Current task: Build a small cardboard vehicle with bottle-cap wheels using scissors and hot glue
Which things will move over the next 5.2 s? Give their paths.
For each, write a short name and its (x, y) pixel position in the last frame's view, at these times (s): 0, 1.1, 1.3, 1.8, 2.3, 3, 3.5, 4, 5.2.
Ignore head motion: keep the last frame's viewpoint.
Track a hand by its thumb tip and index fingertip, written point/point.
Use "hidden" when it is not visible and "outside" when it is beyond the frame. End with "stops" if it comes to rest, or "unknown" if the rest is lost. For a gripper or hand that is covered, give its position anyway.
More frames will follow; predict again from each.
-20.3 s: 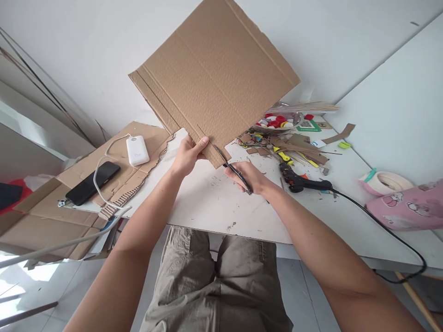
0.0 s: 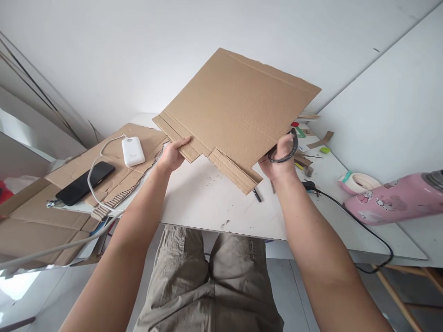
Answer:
large cardboard sheet: (235, 111) (229, 92) (223, 116) (217, 131) (209, 132) (231, 112) (228, 108) (224, 105) (206, 97)
black-handled scissors: hidden (290, 138) (284, 132) (258, 161) (264, 146) (283, 146) (285, 143) (280, 133) (262, 120)
left hand: (188, 135)/(188, 129) (208, 140)/(202, 143) (207, 138)/(197, 142) (212, 144)/(205, 147) (218, 148)/(209, 151) (225, 147)/(217, 153) (229, 146)/(220, 155) (225, 141)/(215, 153) (210, 138)/(202, 148)

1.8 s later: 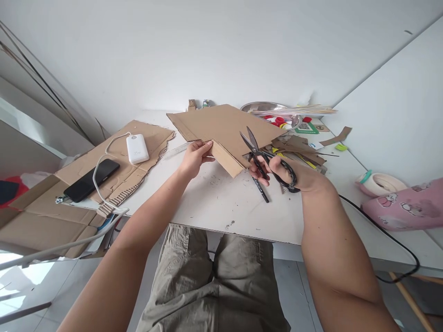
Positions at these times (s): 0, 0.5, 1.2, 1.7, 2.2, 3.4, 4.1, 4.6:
large cardboard sheet: (223, 127) (214, 129) (238, 107) (234, 102) (230, 99) (211, 91) (161, 100) (135, 134)
black-handled scissors: (267, 160) (273, 143) (295, 143) (297, 140) (292, 129) (272, 115) (225, 101) (183, 129)
small cardboard strip: hidden hidden hidden hidden hidden (233, 155) (219, 157) (225, 152)
left hand: (217, 141)/(209, 144) (224, 146)/(214, 149) (231, 144)/(222, 150) (235, 143)/(225, 153) (231, 138)/(220, 150) (215, 135)/(206, 145) (223, 148)/(215, 154) (217, 151)/(211, 148)
right hand: (277, 158)/(255, 176) (258, 130)/(257, 146) (259, 139)/(267, 142) (261, 137)/(274, 142) (260, 130)/(270, 131) (240, 121)/(249, 121) (194, 110)/(208, 112) (151, 124)/(174, 128)

